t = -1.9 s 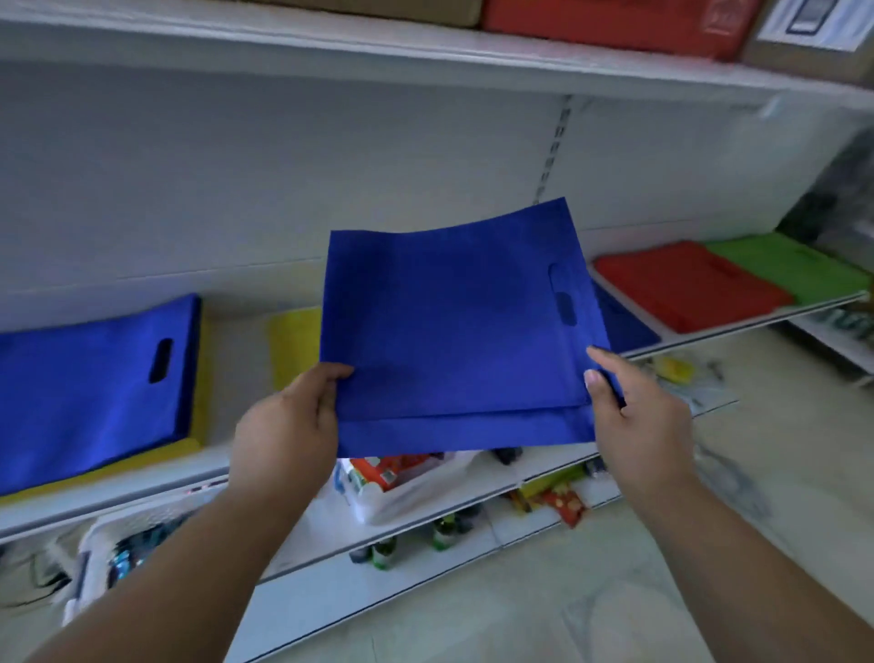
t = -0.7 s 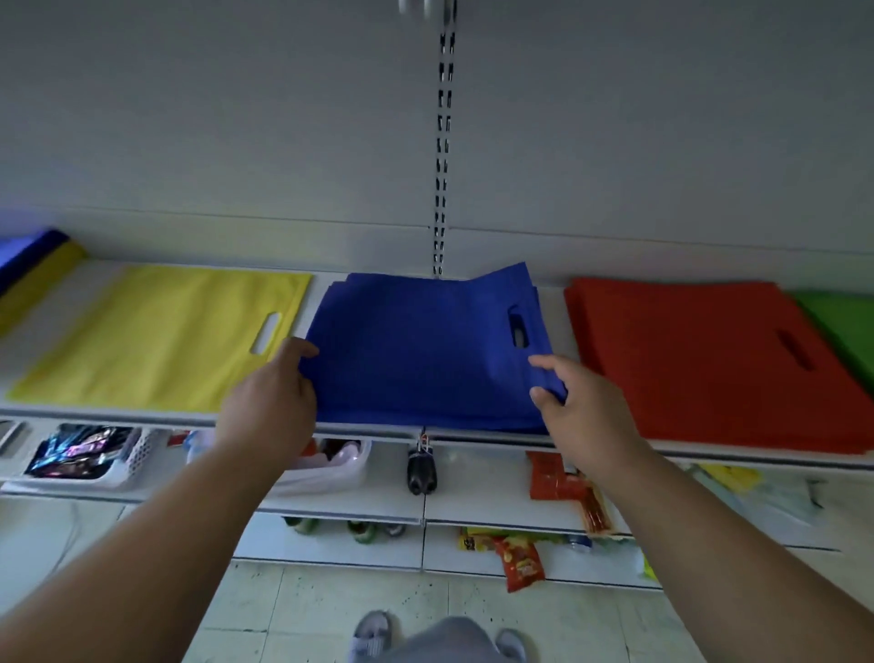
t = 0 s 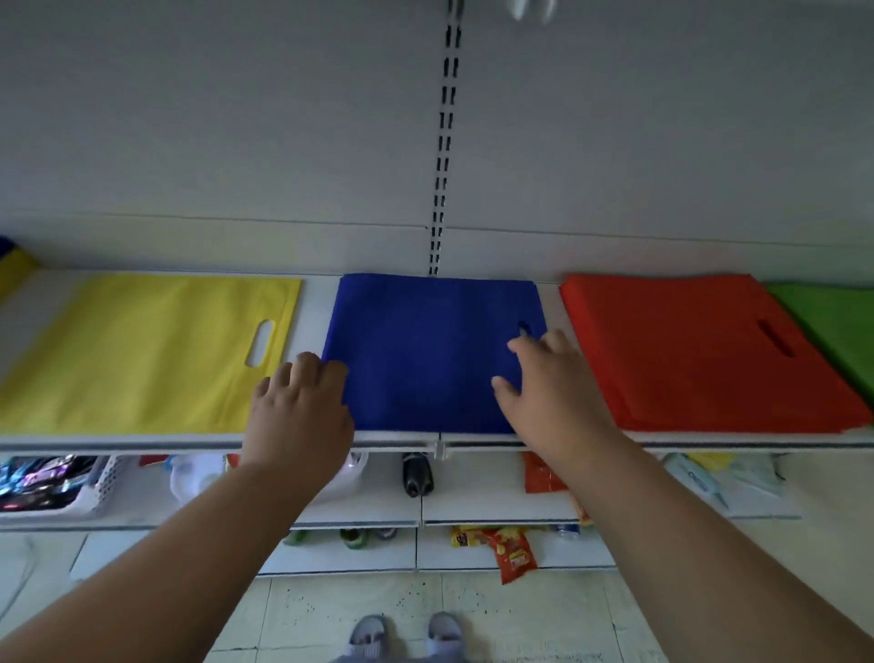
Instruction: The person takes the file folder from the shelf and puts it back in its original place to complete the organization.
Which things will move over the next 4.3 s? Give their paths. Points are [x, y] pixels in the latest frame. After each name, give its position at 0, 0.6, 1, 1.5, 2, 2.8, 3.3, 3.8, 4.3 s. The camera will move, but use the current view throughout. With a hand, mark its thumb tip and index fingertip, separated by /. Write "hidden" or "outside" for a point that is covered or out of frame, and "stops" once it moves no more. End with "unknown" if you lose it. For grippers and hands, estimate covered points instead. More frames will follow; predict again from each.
bunch of blue fabric bags: outside outside outside outside outside outside [84, 365] [350, 335] [440, 334]
left hand: [330, 428]/[330, 390] outside outside outside outside outside outside [103, 353]/[134, 343] [296, 348]/[321, 345]
right hand: [496, 375]/[514, 343] outside outside outside outside outside outside [377, 462]/[414, 414] [547, 389]/[551, 348]

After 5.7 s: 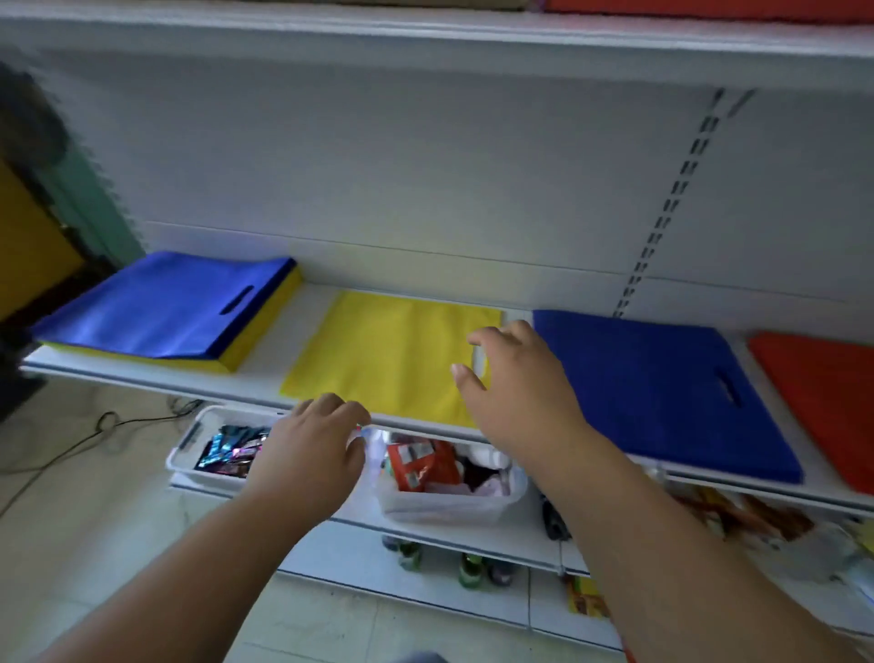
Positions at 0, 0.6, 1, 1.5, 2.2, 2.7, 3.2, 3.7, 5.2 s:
bunch of blue fabric bags: [167, 303] [167, 303] [167, 303] [167, 303] [182, 328] [449, 380] [636, 423] [607, 379] [804, 421]
left hand: [357, 438]/[366, 428] [29, 405]/[40, 387] [2, 347]/[14, 331] [36, 313]/[59, 305] outside/[14, 294] [213, 345]/[240, 336] [480, 362]/[498, 360] [537, 351]/[548, 345] [390, 444]/[388, 422]
right hand: [455, 362]/[468, 338] [128, 300]/[152, 276] [134, 278]/[159, 259] [157, 330]/[198, 331] [141, 329]/[155, 308] [403, 481]/[440, 450] [756, 535]/[783, 507] [796, 420]/[798, 393] [504, 354]/[507, 322]

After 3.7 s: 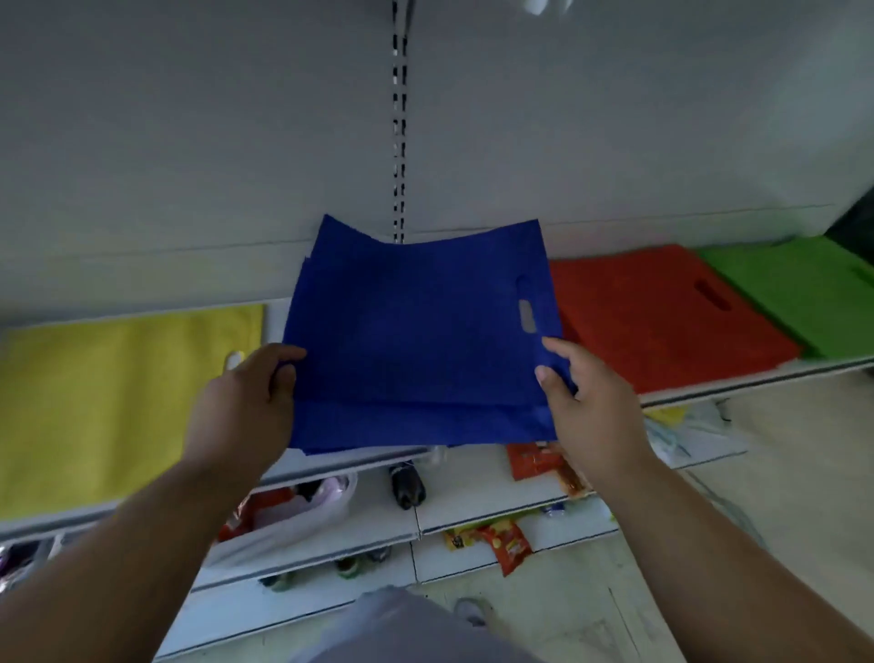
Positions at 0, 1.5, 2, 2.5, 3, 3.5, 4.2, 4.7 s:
bunch of blue fabric bags: [423, 339] [591, 324] stops
bunch of blue fabric bags: outside outside outside outside outside outside outside [104, 373]
left hand: [280, 363]/[299, 349] [57, 579]/[54, 543] outside outside outside outside outside outside
right hand: [543, 364]/[544, 334] [170, 411]/[185, 355] outside outside outside outside outside outside/[42, 512]

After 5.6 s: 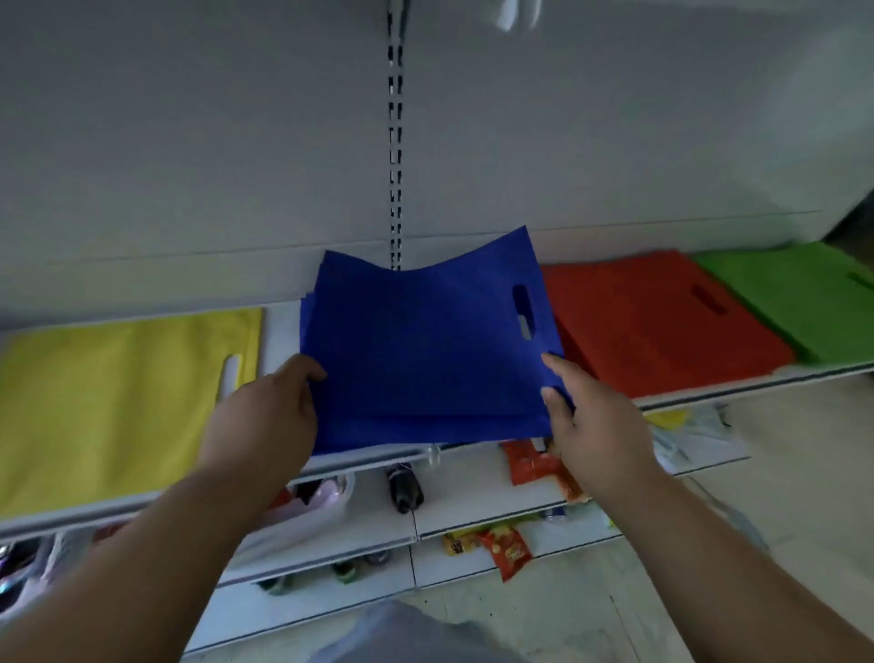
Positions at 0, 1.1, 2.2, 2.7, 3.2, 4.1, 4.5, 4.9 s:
bunch of blue fabric bags: [430, 349] [455, 343] [455, 343] [455, 343] [455, 343] [455, 343] hidden hidden
bunch of blue fabric bags: outside outside outside outside outside [56, 383] [358, 354] [419, 345]
left hand: [296, 378]/[316, 367] [195, 507]/[191, 478] outside outside outside outside [105, 394]/[140, 381] [267, 387]/[294, 372]
right hand: [547, 387]/[545, 348] [322, 382]/[321, 346] outside outside outside outside/[12, 477] [401, 458]/[429, 422] [518, 384]/[522, 346]

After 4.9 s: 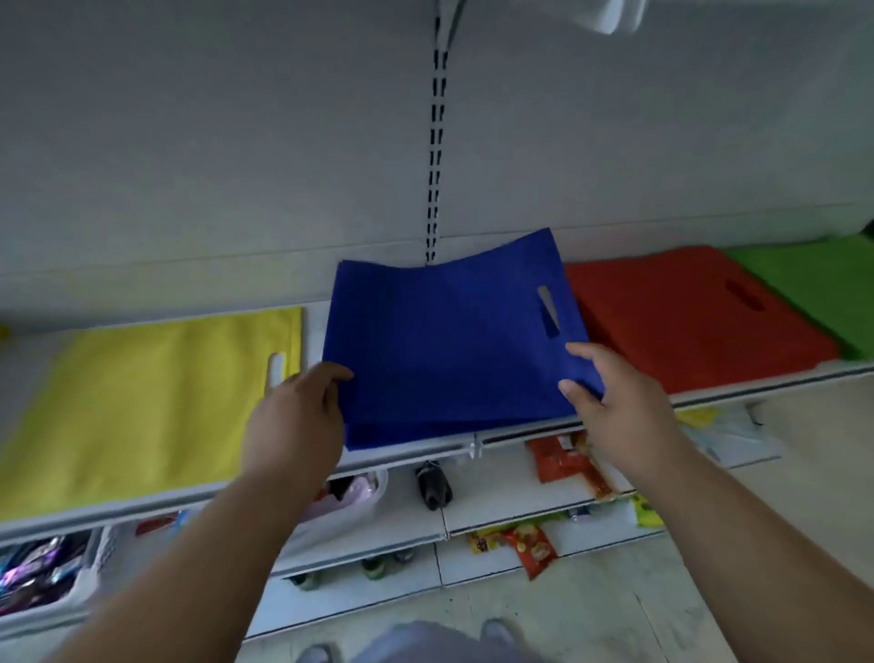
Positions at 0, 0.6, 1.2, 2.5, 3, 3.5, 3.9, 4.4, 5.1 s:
bunch of blue fabric bags: [453, 342] [445, 356] [499, 333] [499, 333] [499, 333] [499, 333] [499, 333] hidden hidden
bunch of blue fabric bags: outside outside outside outside outside outside outside [348, 440] [470, 329]
left hand: [320, 381]/[344, 367] [366, 399]/[362, 389] [51, 507]/[46, 472] outside outside outside outside [58, 515]/[99, 493] [351, 356]/[371, 346]
right hand: [564, 378]/[566, 340] [554, 376]/[566, 359] [150, 400]/[190, 360] outside outside outside outside outside/[433, 600] [597, 368]/[593, 345]

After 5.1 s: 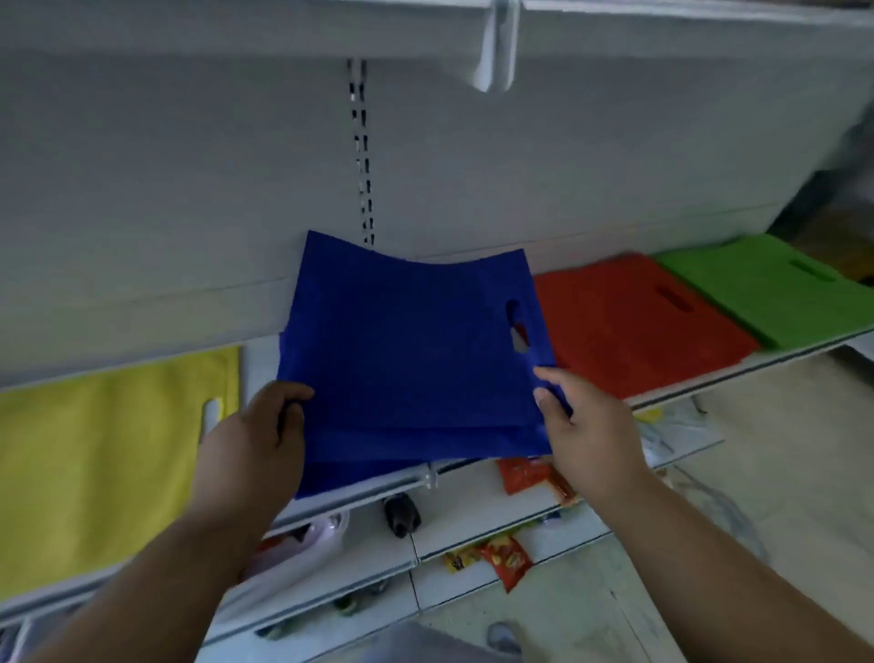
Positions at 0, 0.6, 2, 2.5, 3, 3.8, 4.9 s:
bunch of blue fabric bags: [417, 355] [401, 383] [320, 381] stops
bunch of blue fabric bags: outside outside outside outside outside outside [279, 515]
left hand: [286, 404]/[308, 390] [307, 456]/[309, 426] outside outside outside outside outside
right hand: [540, 388]/[534, 365] [517, 381]/[497, 346] outside outside outside outside outside

